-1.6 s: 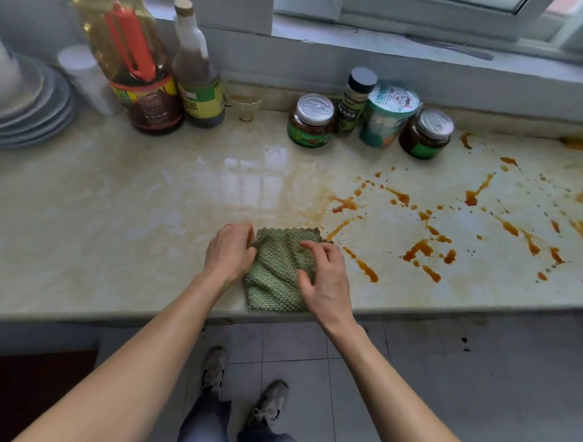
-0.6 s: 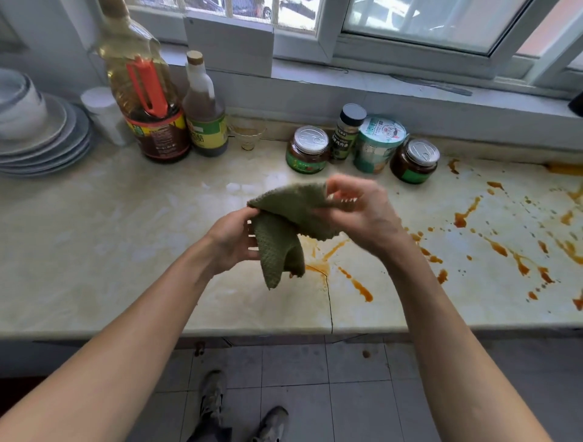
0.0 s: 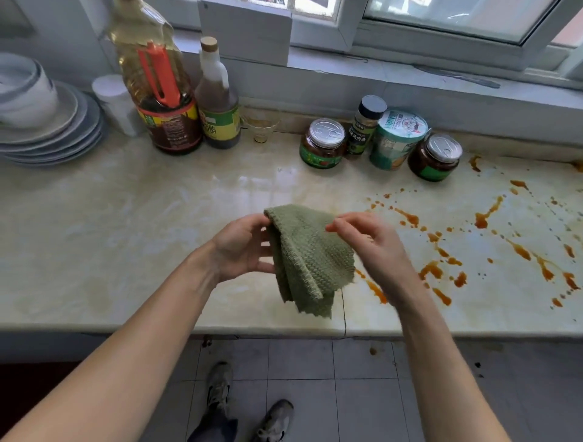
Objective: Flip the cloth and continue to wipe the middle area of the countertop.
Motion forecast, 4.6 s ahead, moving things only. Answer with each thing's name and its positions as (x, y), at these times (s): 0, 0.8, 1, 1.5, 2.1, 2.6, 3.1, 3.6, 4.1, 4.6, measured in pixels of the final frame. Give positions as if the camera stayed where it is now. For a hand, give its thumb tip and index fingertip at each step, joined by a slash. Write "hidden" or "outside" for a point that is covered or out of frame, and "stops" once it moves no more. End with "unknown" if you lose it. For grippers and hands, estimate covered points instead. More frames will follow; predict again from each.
green cleaning cloth: (310, 257) (273, 284) (315, 287) (308, 291) (299, 279) (321, 243) (320, 235) (316, 231) (312, 222) (323, 224)
left hand: (277, 227)/(296, 232) (234, 235)/(246, 223) (230, 235)/(244, 221) (228, 242)/(246, 218) (243, 237)/(262, 213) (255, 239)/(268, 207) (260, 241)/(271, 206) (261, 239)/(271, 204) (265, 241)/(270, 206) (261, 238)/(271, 205)
right hand: (329, 220)/(326, 230) (242, 284)/(249, 277) (287, 283)/(298, 256) (267, 293)/(284, 262) (268, 287)/(271, 257) (289, 240)/(299, 214) (287, 228)/(300, 203) (283, 223)/(293, 200) (278, 219)/(289, 194) (286, 222)/(298, 196)

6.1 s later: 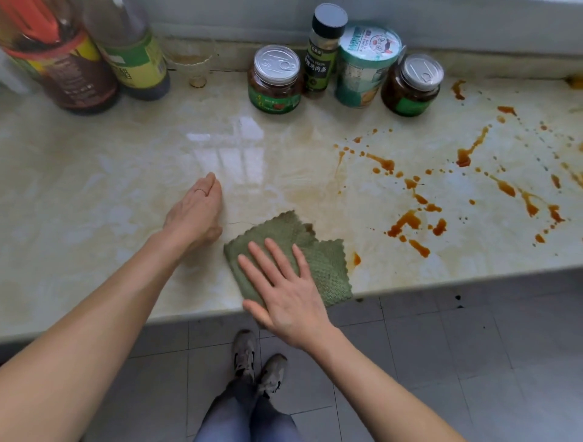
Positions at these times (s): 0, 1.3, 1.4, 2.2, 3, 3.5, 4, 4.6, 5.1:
green cleaning cloth: (286, 262) (333, 266) (328, 262) (329, 229) (328, 182) (337, 169) (346, 217) (367, 223) (391, 252)
left hand: (208, 217)/(214, 172) (260, 219)/(253, 182) (264, 219)/(253, 182) (252, 216)/(255, 181) (284, 176)/(285, 142) (277, 176)/(283, 142) (299, 194)/(284, 146) (319, 231)/(317, 195) (337, 271)/(324, 209)
right hand: (247, 296)/(247, 253) (295, 279)/(300, 244) (290, 277)/(288, 244) (291, 227)/(297, 195) (292, 175)/(300, 149) (302, 159)/(316, 134) (308, 215)/(320, 187) (330, 214)/(339, 189) (366, 260)/(352, 239)

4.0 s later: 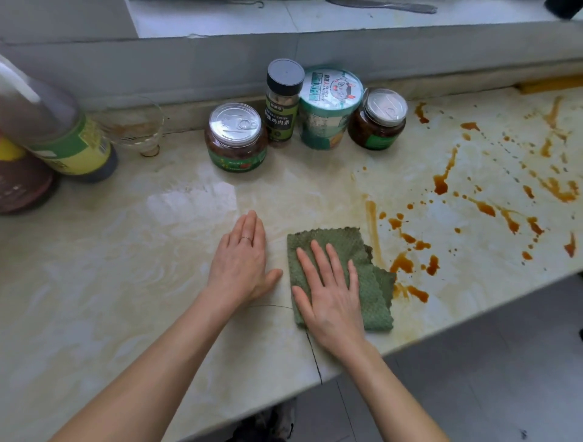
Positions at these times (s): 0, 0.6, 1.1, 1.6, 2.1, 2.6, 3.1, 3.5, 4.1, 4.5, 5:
green cleaning cloth: (338, 279) (361, 281) (391, 308) (414, 299) (433, 303) (395, 314) (382, 305) (380, 295) (383, 229) (369, 202) (370, 196)
left hand: (284, 262)/(258, 210) (313, 303)/(304, 262) (339, 343)/(313, 277) (346, 346)/(314, 278) (342, 348)/(310, 280) (343, 347)/(310, 279) (343, 347)/(311, 279) (346, 343)/(314, 278) (349, 284)/(314, 221) (345, 277)/(312, 211) (344, 278)/(312, 212)
right hand: (298, 284)/(305, 248) (321, 279)/(325, 247) (367, 322)/(349, 301) (393, 307)/(373, 291) (403, 309)/(390, 284) (368, 330)/(352, 306) (355, 328)/(338, 303) (351, 320)/(333, 289) (352, 234)/(349, 205) (338, 205)/(336, 178) (335, 203)/(334, 175)

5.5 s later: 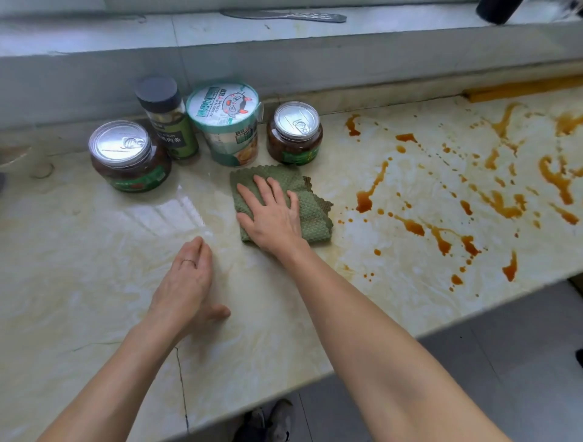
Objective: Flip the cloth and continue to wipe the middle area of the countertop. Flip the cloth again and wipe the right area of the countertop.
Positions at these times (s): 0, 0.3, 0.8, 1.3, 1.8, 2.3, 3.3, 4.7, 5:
green cleaning cloth: (281, 205) (284, 206) (287, 220) (284, 276) (331, 304) (324, 314) (300, 232) (292, 278) (295, 275)
left hand: (236, 304)/(205, 231) (236, 305)/(204, 232) (234, 306)/(203, 234) (236, 307)/(202, 236) (232, 310)/(202, 243) (280, 299)/(283, 288) (248, 94)/(239, 46) (252, 259)/(258, 252) (240, 248)/(250, 248)
right hand: (243, 210)/(244, 182) (247, 210)/(249, 182) (244, 224)/(247, 195) (252, 302)/(239, 271) (297, 325)/(287, 291) (350, 294)/(353, 286) (412, 116)/(427, 111) (348, 216)/(345, 213) (358, 211)/(351, 207)

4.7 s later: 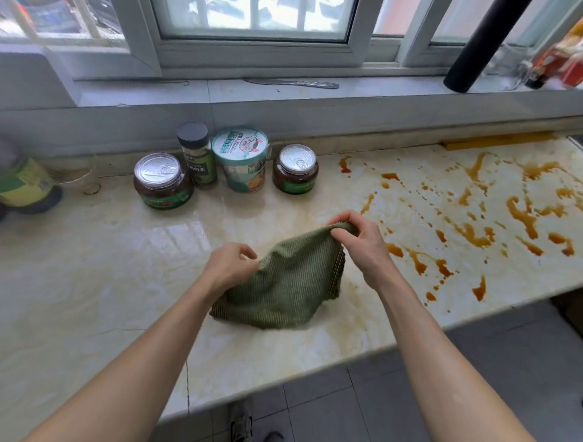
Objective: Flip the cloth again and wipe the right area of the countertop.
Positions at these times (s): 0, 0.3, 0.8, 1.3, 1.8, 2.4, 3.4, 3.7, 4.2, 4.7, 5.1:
green cleaning cloth: (286, 281) (289, 279) (310, 233) (275, 278) (265, 283) (286, 325) (336, 319) (336, 319) (332, 310) (335, 297) (320, 261)
left hand: (254, 264)/(259, 261) (245, 255)/(253, 257) (257, 234)/(260, 234) (231, 285)/(239, 274) (216, 280)/(226, 262) (224, 279)/(239, 260) (271, 296)/(272, 260) (275, 301)/(274, 260) (278, 300)/(275, 260) (277, 299)/(276, 256) (280, 268)/(278, 247)
right hand: (333, 231)/(329, 228) (340, 228)/(334, 224) (385, 232)/(379, 225) (293, 287)/(275, 288) (238, 292)/(246, 258) (257, 335)/(265, 299) (324, 335)/(314, 305) (326, 333)/(312, 310) (320, 328)/(309, 301) (317, 309)/(313, 280) (302, 267)/(298, 242)

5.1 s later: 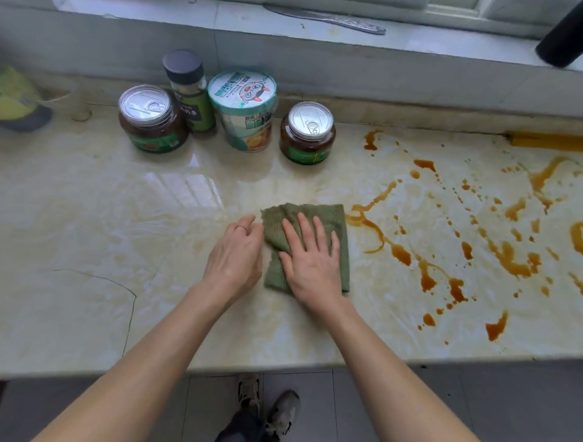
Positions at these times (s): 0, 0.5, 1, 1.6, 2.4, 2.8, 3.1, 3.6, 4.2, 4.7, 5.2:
green cleaning cloth: (305, 248) (320, 214) (332, 211) (315, 222) (317, 268) (330, 290) (340, 299) (379, 310) (412, 302) (386, 297) (395, 260)
left hand: (253, 246)/(259, 221) (271, 236)/(269, 196) (266, 237)/(269, 197) (265, 232)/(269, 195) (256, 236)/(268, 197) (256, 240)/(267, 199) (266, 238)/(267, 199) (314, 262)/(316, 228) (315, 266)/(313, 228) (321, 262)/(314, 227) (320, 256)/(315, 226)
right hand: (281, 250)/(287, 220) (297, 213)/(301, 190) (309, 207)/(320, 184) (294, 231)/(293, 205) (294, 278)/(296, 246) (309, 301)/(309, 267) (310, 304)/(321, 268) (355, 330)/(355, 290) (393, 319)/(386, 283) (364, 308)/(365, 272) (357, 262)/(369, 227)

